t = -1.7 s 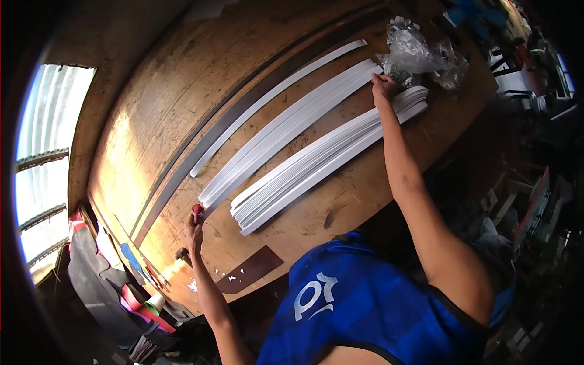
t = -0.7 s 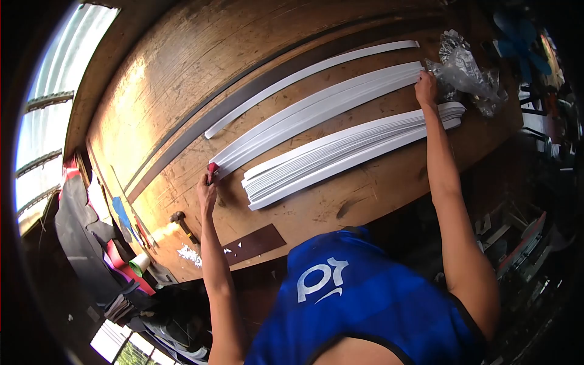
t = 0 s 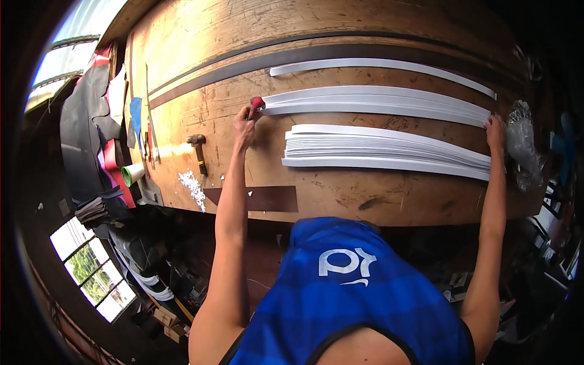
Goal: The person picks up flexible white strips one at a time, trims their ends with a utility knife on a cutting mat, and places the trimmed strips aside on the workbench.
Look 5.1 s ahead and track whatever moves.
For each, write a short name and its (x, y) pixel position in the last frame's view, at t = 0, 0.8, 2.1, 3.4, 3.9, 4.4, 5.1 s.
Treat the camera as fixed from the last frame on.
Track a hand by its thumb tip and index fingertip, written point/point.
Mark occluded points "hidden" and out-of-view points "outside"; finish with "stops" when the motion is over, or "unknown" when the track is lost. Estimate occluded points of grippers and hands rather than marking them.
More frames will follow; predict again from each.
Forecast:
utility knife with red wrapped handle: (255, 106) (263, 104) (266, 102) (238, 220) (245, 212) (247, 213) (256, 185)
left hand: (261, 112)/(257, 110) (261, 111)/(257, 108) (272, 107)/(264, 106) (247, 200)/(246, 195) (254, 193)/(253, 188) (250, 195)/(249, 189) (299, 149)/(302, 138)
right hand: (486, 123)/(490, 118) (485, 123)/(490, 122) (448, 124)/(451, 116) (313, 134)/(316, 120) (310, 165)/(312, 157) (377, 154)/(380, 148) (471, 166)/(475, 156)

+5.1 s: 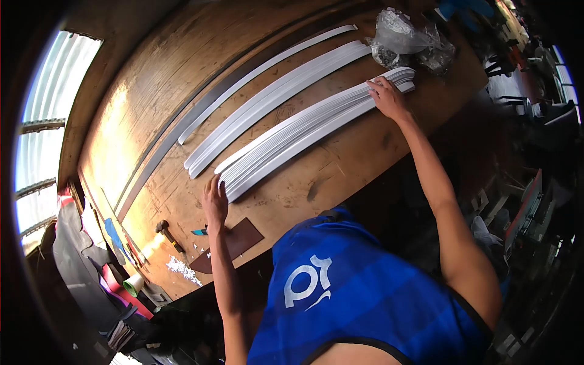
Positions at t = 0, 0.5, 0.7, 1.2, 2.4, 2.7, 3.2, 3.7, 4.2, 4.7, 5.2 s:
utility knife with red wrapped handle: (204, 232) (204, 232) (204, 232) (204, 232) (210, 231) (209, 263) (215, 275) (219, 295) (225, 297) (224, 290) (227, 283)
flexible white strip: hidden (315, 137) (315, 137) (319, 150) (317, 163) (311, 167) stops
small black template piece: hidden hidden hidden hidden hidden (258, 209) hidden hidden hidden (252, 235) (254, 234)
left hand: (222, 183)/(218, 173) (244, 166)/(241, 154) (244, 166)/(239, 157) (232, 213)/(230, 214) (212, 234)/(206, 225) (216, 259)/(205, 253) (224, 260)/(220, 256) (225, 283)/(223, 281) (232, 281)/(228, 279) (235, 268)/(230, 264) (235, 264)/(231, 259)
right hand: (370, 91)/(368, 82) (350, 102)/(347, 91) (355, 101)/(354, 90) (414, 96)/(419, 93) (289, 201)/(273, 190) (261, 214)/(257, 205) (251, 234)/(242, 229) (247, 254)/(242, 255) (223, 261)/(219, 258) (253, 240)/(237, 227) (255, 239)/(239, 226)

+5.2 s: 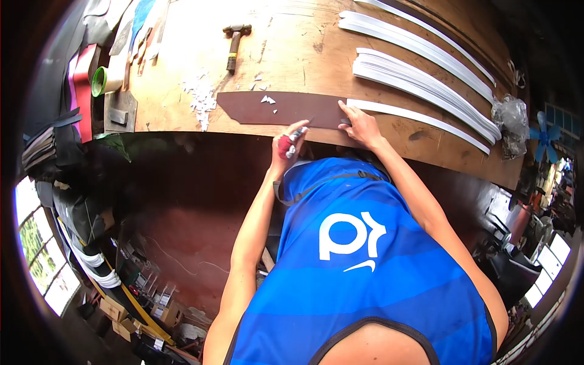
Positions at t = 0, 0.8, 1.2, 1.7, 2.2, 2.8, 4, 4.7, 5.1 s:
utility knife with red wrapped handle: (291, 141) (285, 142) (286, 146) (292, 146) (297, 144) (311, 141) (315, 144) stops
flexible white strip: (427, 120) (427, 120) (424, 120) (407, 120) stops
small black template piece: (346, 121) (349, 116) (358, 106) (329, 114) (325, 114) (321, 114) (322, 114) (329, 115) (329, 115)
left hand: (304, 131)/(304, 123) (295, 130)/(294, 121) (291, 135)/(290, 124) (297, 137)/(295, 123) (305, 130)/(303, 123) (316, 131)/(313, 119) (318, 132)/(314, 118) (318, 133)/(316, 123) (318, 133)/(316, 123)
right hand: (339, 127)/(339, 101) (343, 119)/(343, 102) (353, 113)/(354, 102) (330, 121)/(328, 109) (332, 120)/(328, 114) (329, 120)/(327, 115) (330, 120)/(327, 117) (367, 159)/(355, 154) (359, 153)/(361, 151)

